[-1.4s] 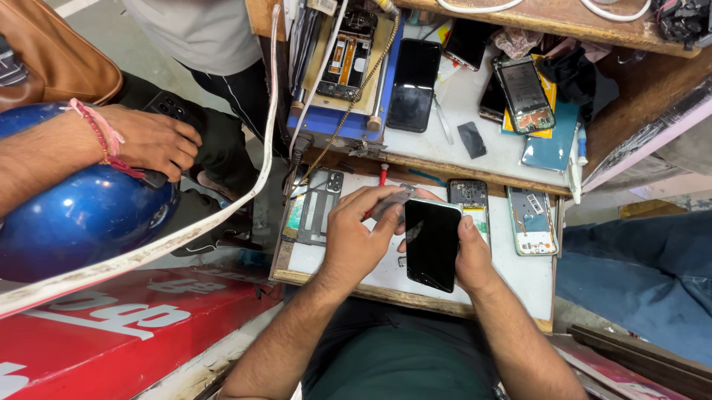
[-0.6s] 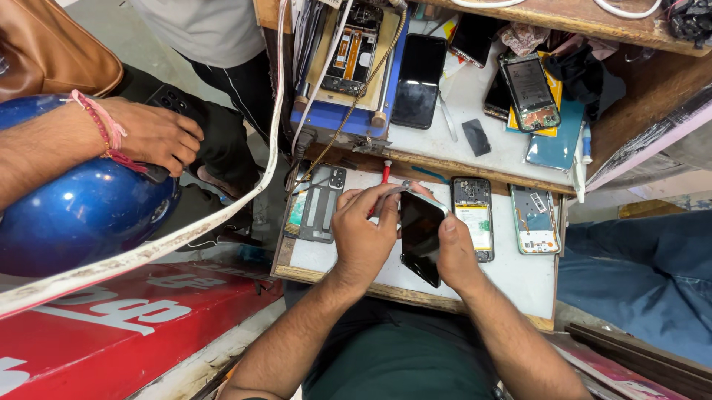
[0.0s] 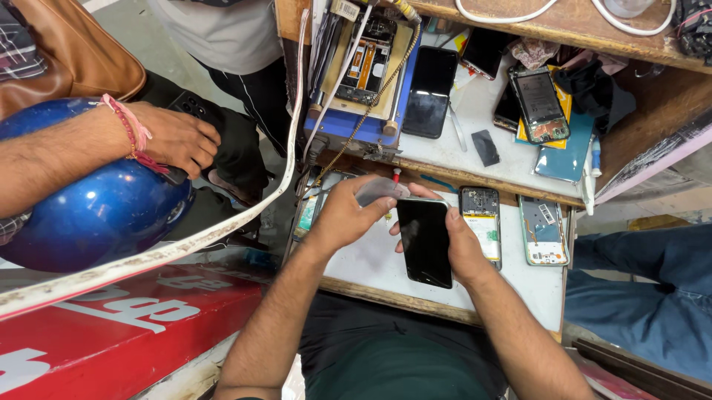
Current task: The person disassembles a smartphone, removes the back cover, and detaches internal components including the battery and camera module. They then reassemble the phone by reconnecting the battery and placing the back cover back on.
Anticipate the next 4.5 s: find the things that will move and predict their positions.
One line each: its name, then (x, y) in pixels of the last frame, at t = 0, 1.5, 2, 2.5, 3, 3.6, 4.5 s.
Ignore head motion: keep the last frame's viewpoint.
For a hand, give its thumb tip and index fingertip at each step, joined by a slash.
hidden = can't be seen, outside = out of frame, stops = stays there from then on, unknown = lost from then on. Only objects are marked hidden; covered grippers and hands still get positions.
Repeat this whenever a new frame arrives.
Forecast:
mint green smartphone with open back: (425, 242) (445, 204) (388, 198) (370, 194) (385, 192) (451, 204) (473, 215)
black pry card with red and yellow print: (380, 191) (433, 208) stops
left hand: (394, 203)/(398, 191) (404, 223)/(417, 188) (386, 211)/(398, 206) (366, 208)/(379, 204) (383, 218)/(389, 210) (439, 222)/(429, 181) (419, 227)/(423, 213)
right hand: (458, 208)/(409, 187) (466, 154)/(440, 141) (431, 178)/(436, 140) (410, 234)/(400, 214) (419, 228)/(411, 193) (498, 178)/(450, 164) (548, 210)/(502, 169)

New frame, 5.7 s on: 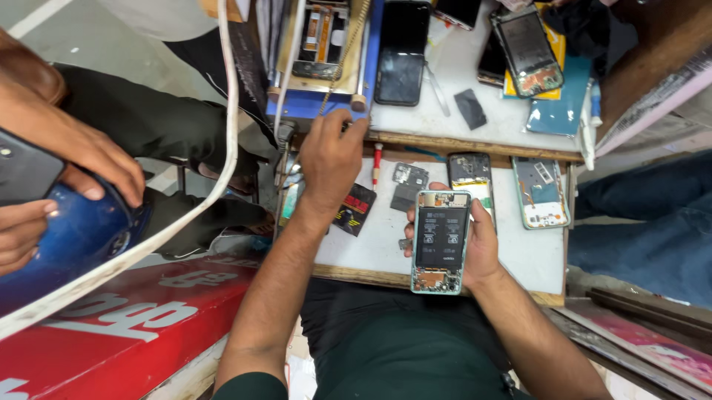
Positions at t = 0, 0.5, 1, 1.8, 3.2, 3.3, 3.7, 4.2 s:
mint green smartphone with open back: (439, 242) (439, 226) (442, 224) (436, 239) (435, 242) (436, 239) (435, 223) (432, 224)
thin metal pry tool: hidden (403, 189) (409, 192) (320, 212) hidden hidden hidden hidden
left hand: (358, 127)/(364, 116) (405, 196)/(407, 181) (411, 199)/(413, 183) (334, 186)/(328, 177) (349, 287)/(352, 286) (390, 330)/(389, 343) (393, 262)/(393, 259) (405, 261)/(401, 258)
right hand: (476, 197)/(431, 185) (483, 189)/(436, 170) (488, 196)/(446, 170) (474, 202)/(435, 183) (460, 213)/(428, 203) (462, 213)/(430, 201) (462, 203)/(430, 191) (460, 203)/(431, 191)

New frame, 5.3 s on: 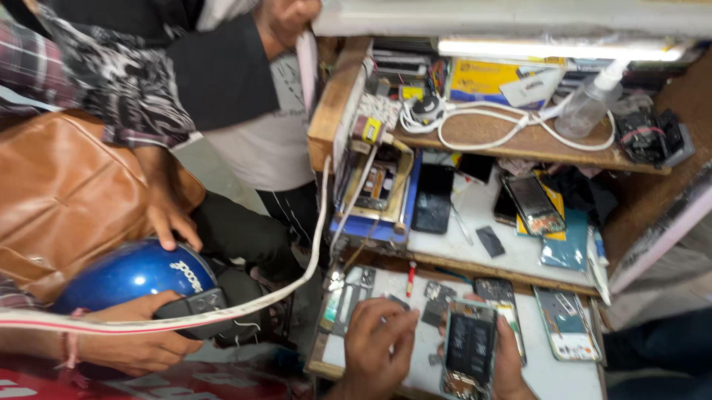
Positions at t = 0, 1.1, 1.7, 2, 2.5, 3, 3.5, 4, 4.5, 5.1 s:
mint green smartphone with open back: (469, 349) (464, 325) (467, 332) (473, 346) (484, 350) (474, 346) (470, 364) (453, 344) (457, 345) (481, 370)
thin metal pry tool: hidden hidden hidden (423, 308) (444, 299) (440, 292) (436, 308) (432, 322) (429, 334) (420, 323)
left hand: (410, 330)/(415, 317) (364, 309)/(380, 303) (417, 320)/(416, 318) (429, 302)/(431, 294) (445, 296)/(452, 288) (431, 292)/(442, 283) (427, 311)/(433, 309) (428, 338)/(430, 335) (424, 333)/(430, 330) (423, 325)/(422, 313)
right hand: (502, 314)/(465, 297) (497, 295)/(461, 278) (504, 297)/(463, 281) (513, 307)/(468, 290) (519, 307)/(469, 298) (504, 303)/(462, 294) (482, 322)/(451, 313) (468, 318)/(437, 321) (474, 322)/(441, 324) (514, 331)/(464, 317)

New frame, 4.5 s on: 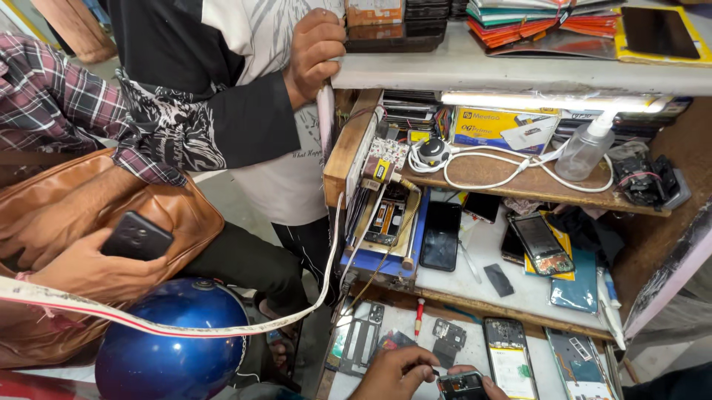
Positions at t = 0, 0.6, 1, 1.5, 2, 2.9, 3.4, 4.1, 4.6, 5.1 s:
mint green smartphone with open back: (463, 388) outside outside outside outside (482, 399) (488, 399) outside outside (486, 398)
thin metal pry tool: (432, 371) (421, 356) (446, 352) (445, 347) (440, 343) (441, 340) (405, 326) (455, 340) (454, 341) (449, 343)
left hand: (426, 370)/(433, 368) (424, 359)/(423, 346) (443, 353)/(443, 345) (439, 350)/(441, 340) (432, 342)/(437, 338) (433, 343)/(439, 333) (408, 334)/(403, 320) (439, 354)/(450, 336) (439, 354)/(451, 339) (436, 344)/(445, 339)
right hand: (480, 363)/(447, 364) (517, 368)/(467, 353) (519, 376)/(469, 358) (518, 377)/(471, 359) (505, 364)/(465, 354) (510, 356)/(469, 349) (518, 353)/(468, 348) (521, 357)/(472, 354) (519, 356)/(473, 355) (511, 351)/(468, 350)

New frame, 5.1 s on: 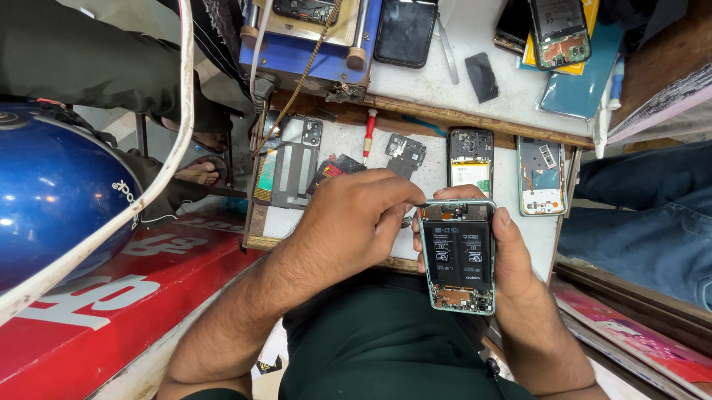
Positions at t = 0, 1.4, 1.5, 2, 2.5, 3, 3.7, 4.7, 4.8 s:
mint green smartphone with open back: (458, 257) (449, 246) (447, 245) (448, 266) (476, 265) (462, 294) (464, 294) (441, 270) (440, 272)
thin metal pry tool: (422, 204) (408, 194) (408, 194) (389, 193) hidden hidden hidden (401, 217) (404, 217)
left hand: (402, 206)/(416, 199) (394, 189)/(407, 186) (393, 189)/(405, 187) (386, 193)/(394, 180) (359, 135)/(338, 66) (358, 83)/(313, 8) (337, 101)/(310, 14) (389, 218)/(397, 207) (391, 217)/(402, 206)
right hand: (505, 206)/(438, 195) (489, 193)/(429, 187) (486, 193)/(429, 185) (477, 216)/(437, 199) (514, 216)/(464, 191) (497, 242)/(445, 215) (509, 241)/(453, 216) (497, 220)/(430, 197) (496, 224)/(427, 200)

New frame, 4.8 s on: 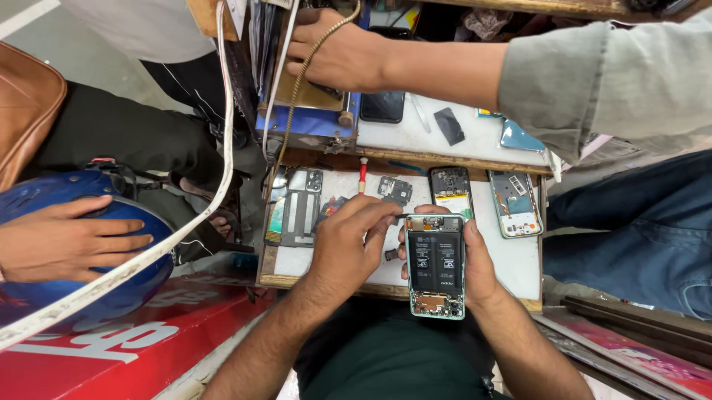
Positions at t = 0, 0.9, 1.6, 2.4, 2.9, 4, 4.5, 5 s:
mint green smartphone with open back: (435, 267) (437, 266) (437, 263) (447, 262) (450, 260) (434, 258) (430, 251) (435, 246)
left hand: (388, 218)/(395, 208) (391, 217)/(400, 212) (393, 215)/(400, 215) (346, 221)/(349, 216) (347, 233)/(346, 221) (370, 235)/(367, 221) (384, 191)/(355, 146) (409, 209)/(407, 188)
right hand: (473, 218)/(418, 209) (468, 218)/(418, 214) (465, 215)/(415, 215) (486, 221)/(429, 215) (498, 247)/(444, 219) (466, 206)/(422, 203) (466, 206)/(422, 199) (476, 208)/(432, 191)

